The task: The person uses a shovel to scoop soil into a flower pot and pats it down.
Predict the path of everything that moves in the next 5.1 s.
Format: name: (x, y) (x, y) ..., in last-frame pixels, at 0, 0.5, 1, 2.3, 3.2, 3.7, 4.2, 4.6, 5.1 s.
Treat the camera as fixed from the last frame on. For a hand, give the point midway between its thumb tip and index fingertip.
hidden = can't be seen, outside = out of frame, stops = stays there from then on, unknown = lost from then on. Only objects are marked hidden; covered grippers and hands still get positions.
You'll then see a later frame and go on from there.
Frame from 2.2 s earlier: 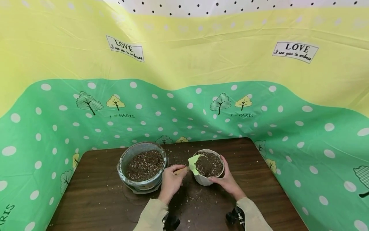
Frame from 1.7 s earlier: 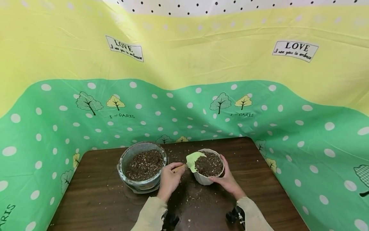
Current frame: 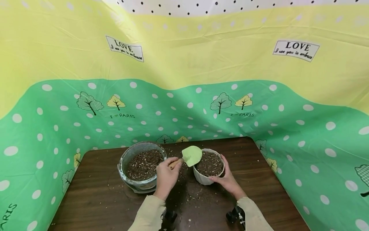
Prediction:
small green shovel with wooden handle: (188, 157) (155, 148) (128, 155) (133, 165) (142, 165) (141, 163) (138, 160) (140, 159) (149, 157)
left hand: (186, 160) (151, 152) (124, 157) (133, 168) (141, 168) (140, 167) (136, 166) (136, 166) (147, 164)

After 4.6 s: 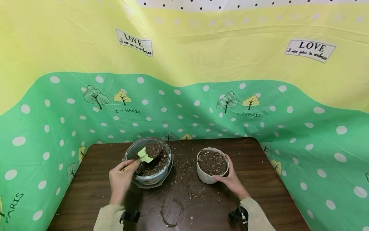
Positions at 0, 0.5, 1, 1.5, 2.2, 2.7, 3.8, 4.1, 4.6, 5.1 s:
small green shovel with wooden handle: (144, 155) (154, 154) (177, 155) (199, 163) (207, 165) (206, 164) (211, 171) (208, 167) (195, 158) (162, 149)
left hand: (141, 162) (151, 160) (174, 160) (197, 167) (207, 166) (206, 166) (208, 170) (203, 167) (190, 161) (159, 151)

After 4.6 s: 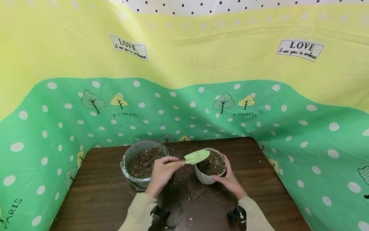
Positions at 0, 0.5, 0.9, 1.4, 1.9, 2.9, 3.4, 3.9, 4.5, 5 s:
small green shovel with wooden handle: (191, 158) (159, 150) (145, 149) (152, 147) (151, 154) (136, 157) (141, 163) (143, 161) (141, 159) (144, 157)
left hand: (187, 162) (156, 153) (144, 148) (149, 142) (147, 146) (133, 157) (139, 163) (140, 164) (136, 163) (139, 162)

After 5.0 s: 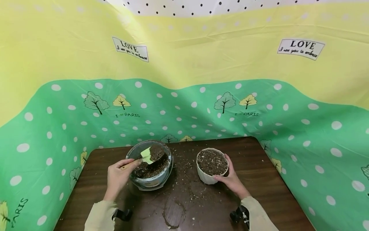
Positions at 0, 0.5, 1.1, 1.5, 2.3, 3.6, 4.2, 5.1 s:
small green shovel with wooden handle: (146, 157) (163, 153) (189, 158) (200, 162) (207, 163) (199, 160) (195, 159) (192, 155)
left hand: (142, 162) (159, 158) (187, 162) (199, 164) (207, 165) (197, 164) (194, 163) (189, 161)

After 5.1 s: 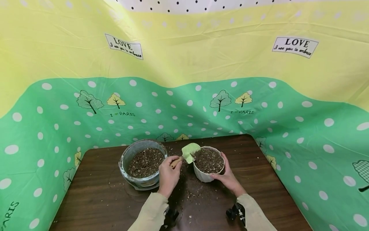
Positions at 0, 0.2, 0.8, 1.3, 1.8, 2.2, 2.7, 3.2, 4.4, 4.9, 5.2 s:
small green shovel with wooden handle: (188, 154) (189, 155) (197, 153) (198, 153) (199, 152) (193, 152) (200, 158) (203, 157) (197, 160) (198, 157) (201, 158)
left hand: (186, 159) (187, 160) (195, 157) (198, 156) (199, 155) (193, 157) (200, 162) (202, 160) (195, 163) (196, 160) (199, 162)

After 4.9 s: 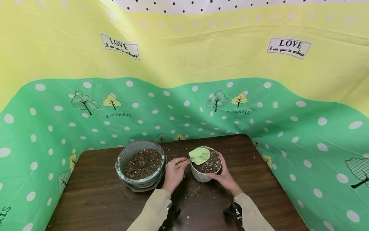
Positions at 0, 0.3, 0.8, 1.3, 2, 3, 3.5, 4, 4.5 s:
small green shovel with wooden handle: (195, 157) (198, 158) (202, 164) (203, 165) (201, 161) (193, 160) (193, 157) (198, 158) (191, 155)
left hand: (193, 160) (197, 162) (198, 166) (199, 166) (198, 162) (190, 163) (191, 160) (196, 161) (188, 158)

